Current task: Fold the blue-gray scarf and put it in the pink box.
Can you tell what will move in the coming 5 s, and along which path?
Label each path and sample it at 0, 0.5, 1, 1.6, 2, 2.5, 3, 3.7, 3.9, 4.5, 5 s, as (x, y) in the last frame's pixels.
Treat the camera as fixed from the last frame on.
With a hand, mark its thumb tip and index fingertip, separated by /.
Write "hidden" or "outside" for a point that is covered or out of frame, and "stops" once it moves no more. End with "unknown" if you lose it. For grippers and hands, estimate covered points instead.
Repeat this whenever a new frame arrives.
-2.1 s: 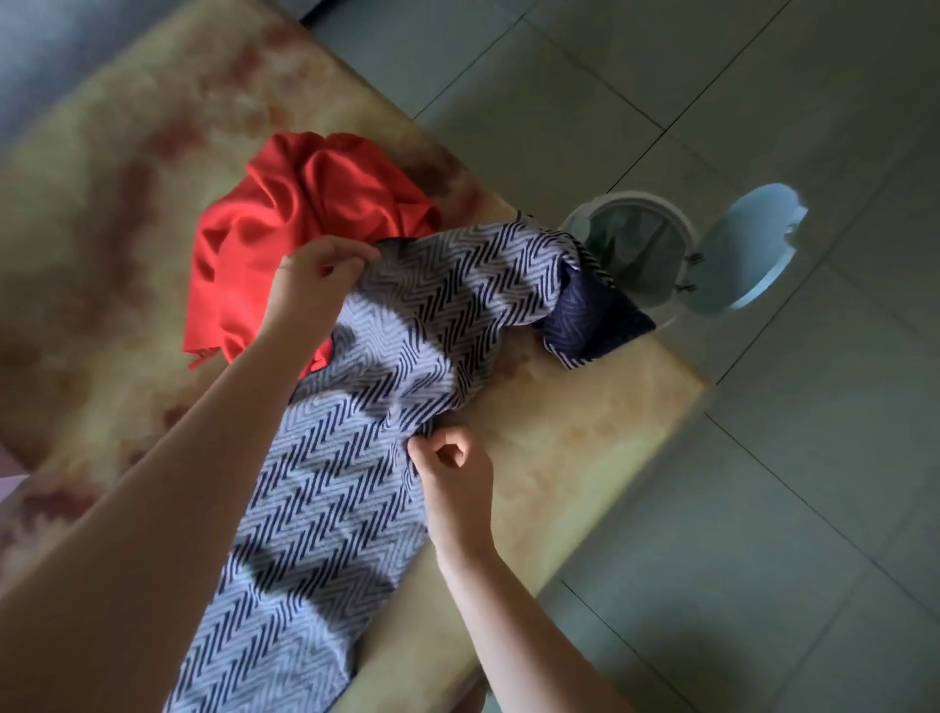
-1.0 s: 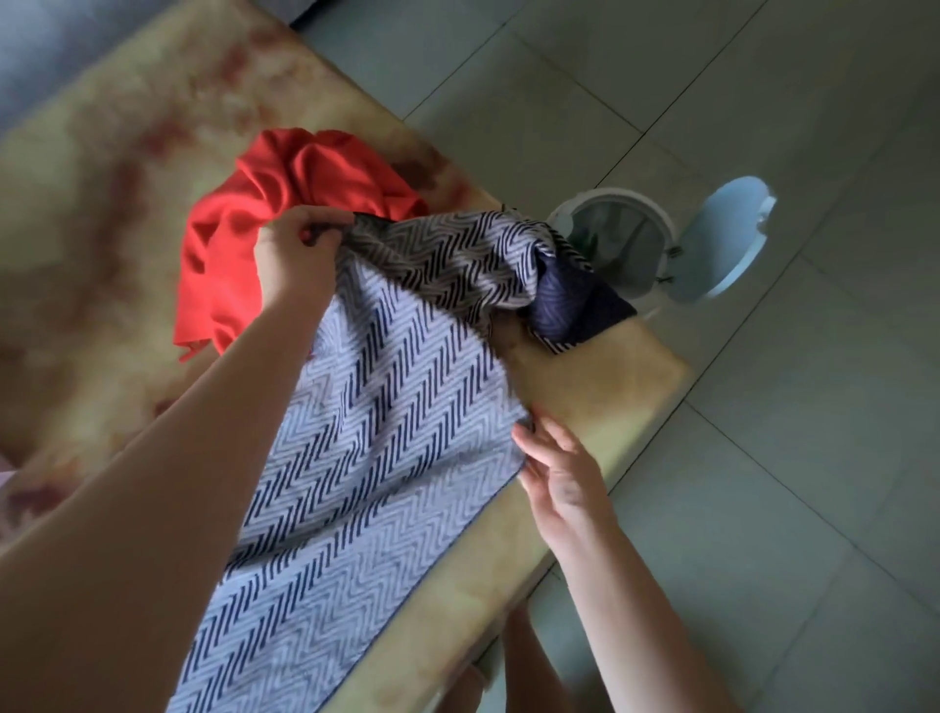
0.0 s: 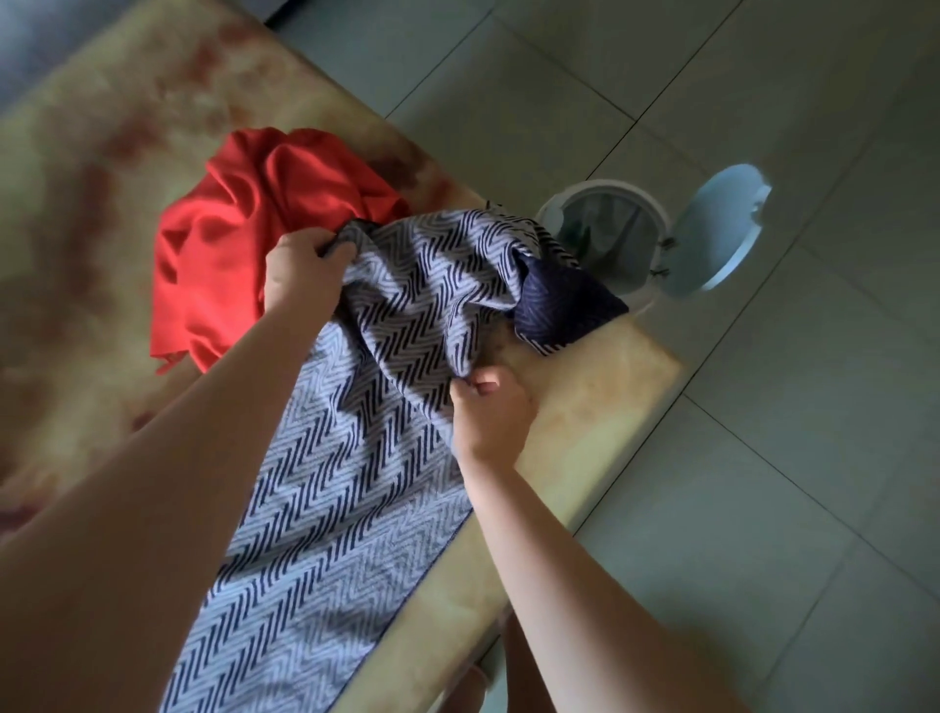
blue-gray herringbone scarf: (360, 448) (380, 434) (377, 429) (376, 432) (395, 440) (376, 466) (290, 537) (293, 555) (251, 578) (293, 583) (131, 704)
left hand: (347, 241)/(337, 239) (342, 215)/(346, 205) (364, 187)/(377, 165) (387, 212)/(377, 195) (476, 202)/(488, 182) (437, 274)/(434, 260) (270, 447)/(280, 417) (286, 360)/(287, 351) (209, 459)/(207, 445) (297, 405)/(284, 362) (78, 614)/(87, 594)
right hand: (461, 378)/(459, 380) (568, 348)/(606, 355) (580, 354)/(615, 340) (535, 396)/(572, 386) (612, 282)/(634, 262) (556, 316)/(563, 309) (461, 493)/(455, 467) (517, 424)/(511, 457) (406, 518)/(429, 572) (410, 493)/(430, 497) outside

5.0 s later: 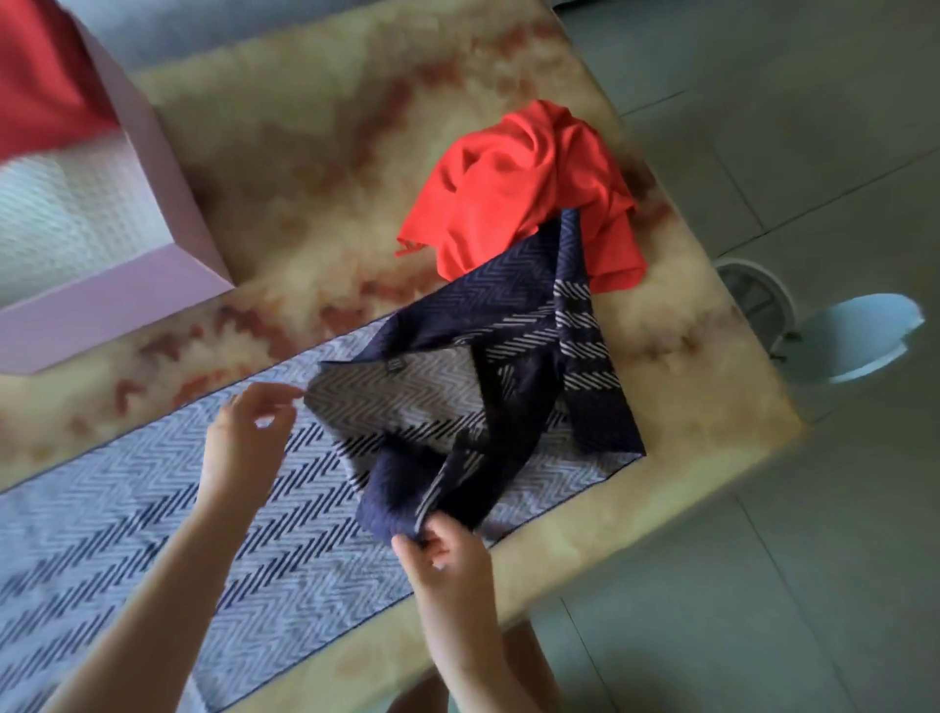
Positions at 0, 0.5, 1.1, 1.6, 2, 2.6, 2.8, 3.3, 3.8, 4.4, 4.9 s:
blue-gray herringbone scarf: (323, 492) (236, 534) (248, 528) (160, 591) (63, 646) outside outside outside outside outside outside
left hand: (289, 408)/(296, 396) (381, 493)/(376, 459) (384, 534)/(374, 518) (270, 607)/(274, 644) (159, 711)/outside outside outside outside outside outside outside
right hand: (395, 537)/(420, 558) (491, 519)/(470, 471) (468, 387)/(444, 394) (296, 378)/(293, 373) (69, 455)/(68, 452) outside outside outside outside outside outside

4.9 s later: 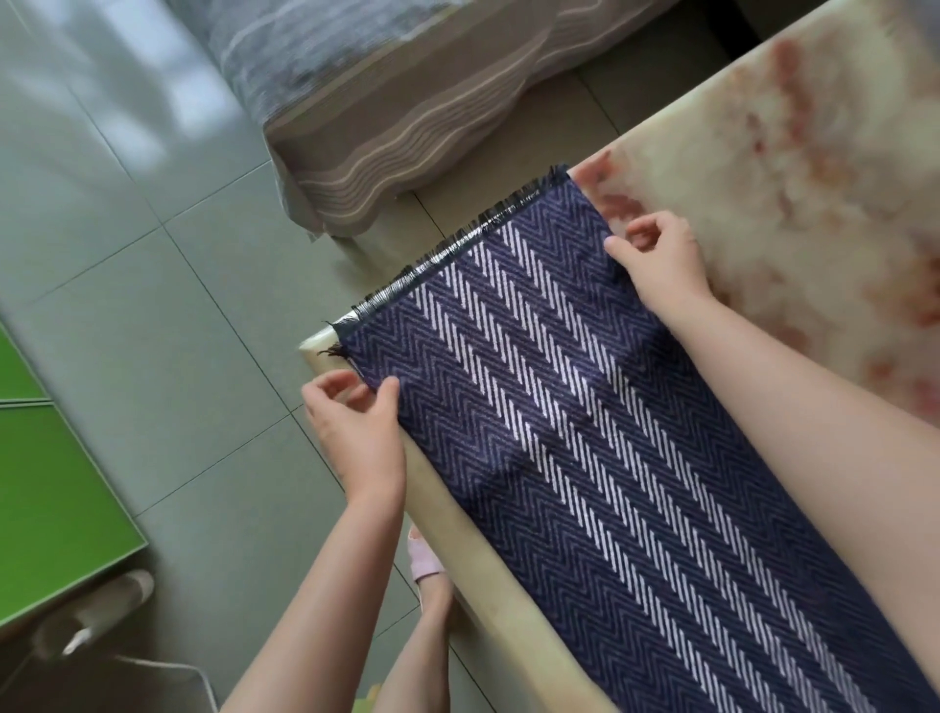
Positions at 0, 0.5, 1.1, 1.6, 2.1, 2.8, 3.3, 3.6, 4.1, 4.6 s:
blue-gray herringbone scarf: (595, 456) (624, 493) (649, 522) (636, 516) (624, 485) (599, 455) (598, 448) (599, 450) (590, 449) (620, 490)
left hand: (389, 373)/(352, 372) (527, 503)/(489, 496) (527, 542)/(528, 562) (494, 503)/(469, 497) (422, 393)/(405, 390) (376, 342)/(365, 339) (345, 330)/(360, 367) (363, 315)/(362, 329) (353, 309)/(360, 341) (451, 482)/(420, 484)
right hand: (605, 235)/(621, 233) (685, 397)/(701, 381) (733, 417)/(760, 432) (699, 371)/(716, 362) (593, 246)/(612, 226) (572, 203)/(589, 190) (557, 190)/(573, 180) (566, 177)/(582, 164) (551, 174)/(585, 160) (732, 400)/(743, 376)

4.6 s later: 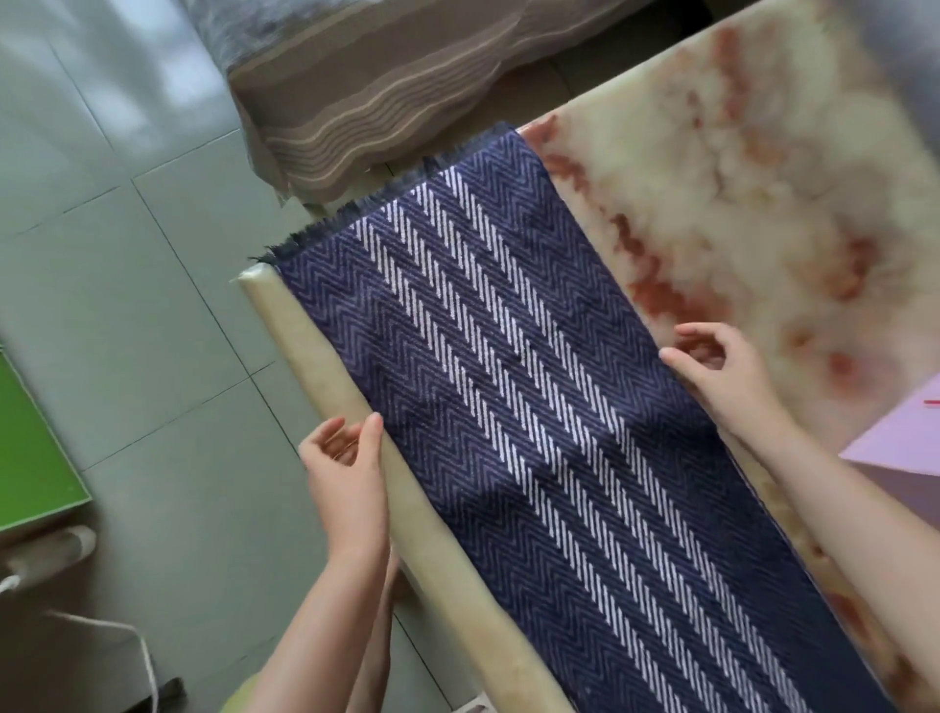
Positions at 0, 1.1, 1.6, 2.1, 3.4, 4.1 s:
blue-gray herringbone scarf: (551, 441) (612, 520) (611, 528) (610, 549) (635, 582) (642, 577)
left hand: (377, 410)/(348, 415) (604, 678)/(604, 684) outside outside outside outside
right hand: (657, 355)/(670, 334) (759, 583)/(772, 567) (850, 679)/(867, 693) outside outside outside

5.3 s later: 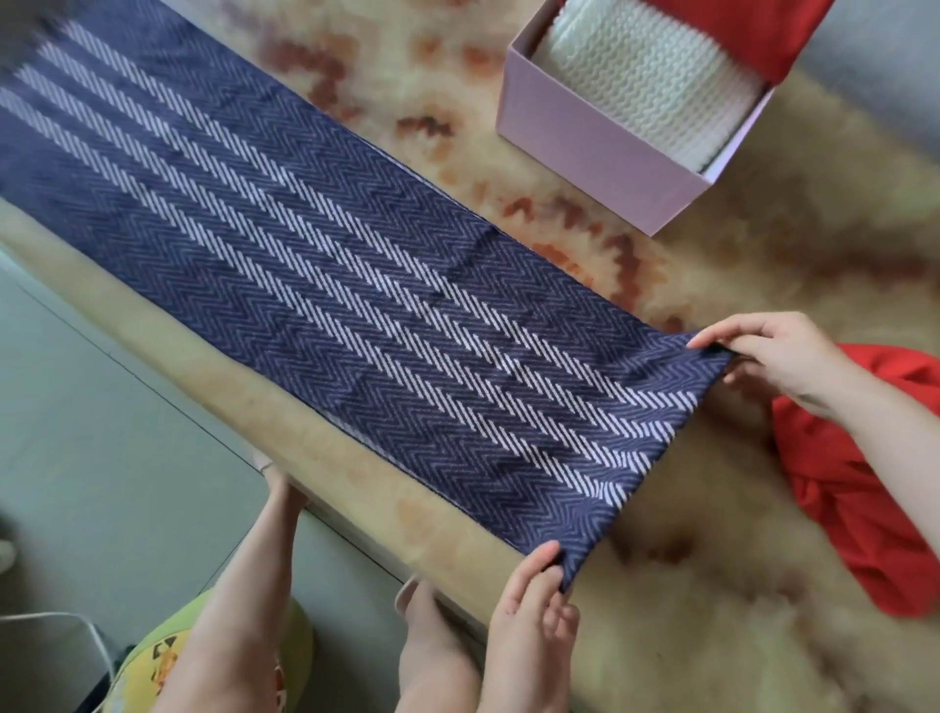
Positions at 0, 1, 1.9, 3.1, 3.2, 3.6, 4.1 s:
blue-gray herringbone scarf: (360, 287) (214, 207) (119, 119) (141, 130) (141, 130) (131, 138) (163, 160)
left hand: (570, 584)/(570, 558) (165, 306)/(176, 304) outside outside outside (70, 152)/(54, 116) (146, 229)/(115, 179)
right hand: (725, 345)/(695, 349) (331, 109)/(315, 101) outside outside outside (122, 38)/(123, 18) (220, 101)/(216, 42)

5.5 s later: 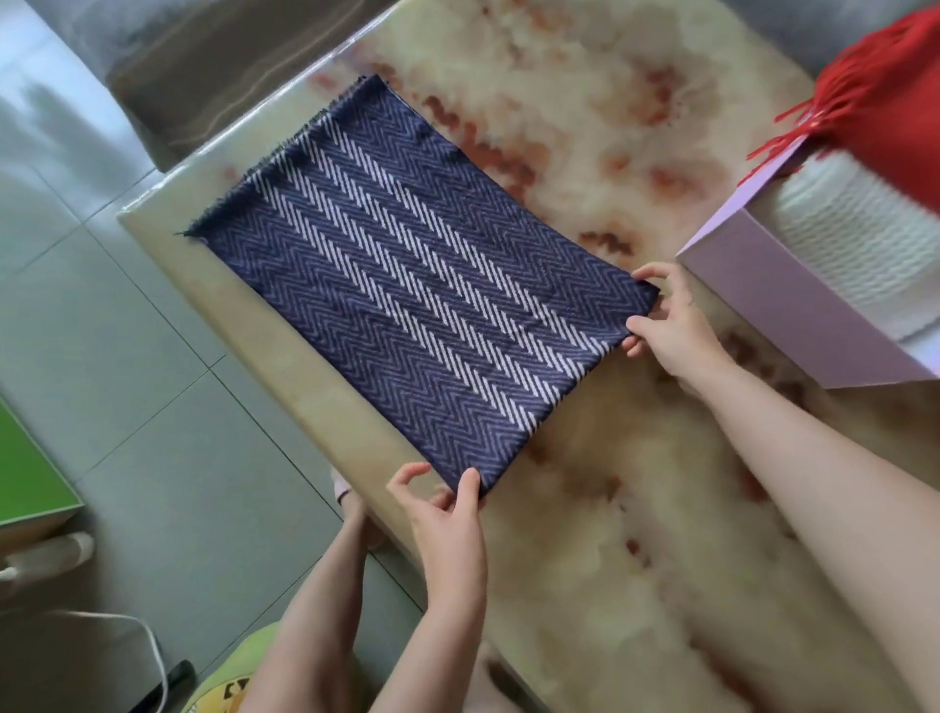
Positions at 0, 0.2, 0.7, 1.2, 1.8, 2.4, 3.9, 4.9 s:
blue-gray herringbone scarf: (426, 287) (464, 329) (575, 442) (578, 436) (526, 384) (509, 364) (509, 371) (520, 372)
left hand: (470, 470)/(436, 464) (521, 526)/(541, 513) (679, 700)/(690, 677) (633, 641)/(622, 634) (417, 443)/(424, 442) (383, 390)/(390, 390) (386, 374)/(378, 345) (419, 375)/(411, 372)
right hand: (639, 324)/(638, 278) (681, 364)/(646, 349) (836, 482)/(790, 462) (797, 447)/(790, 431) (565, 256)/(574, 260) (538, 229)/(550, 231) (508, 297)/(538, 260) (513, 489)/(555, 482)

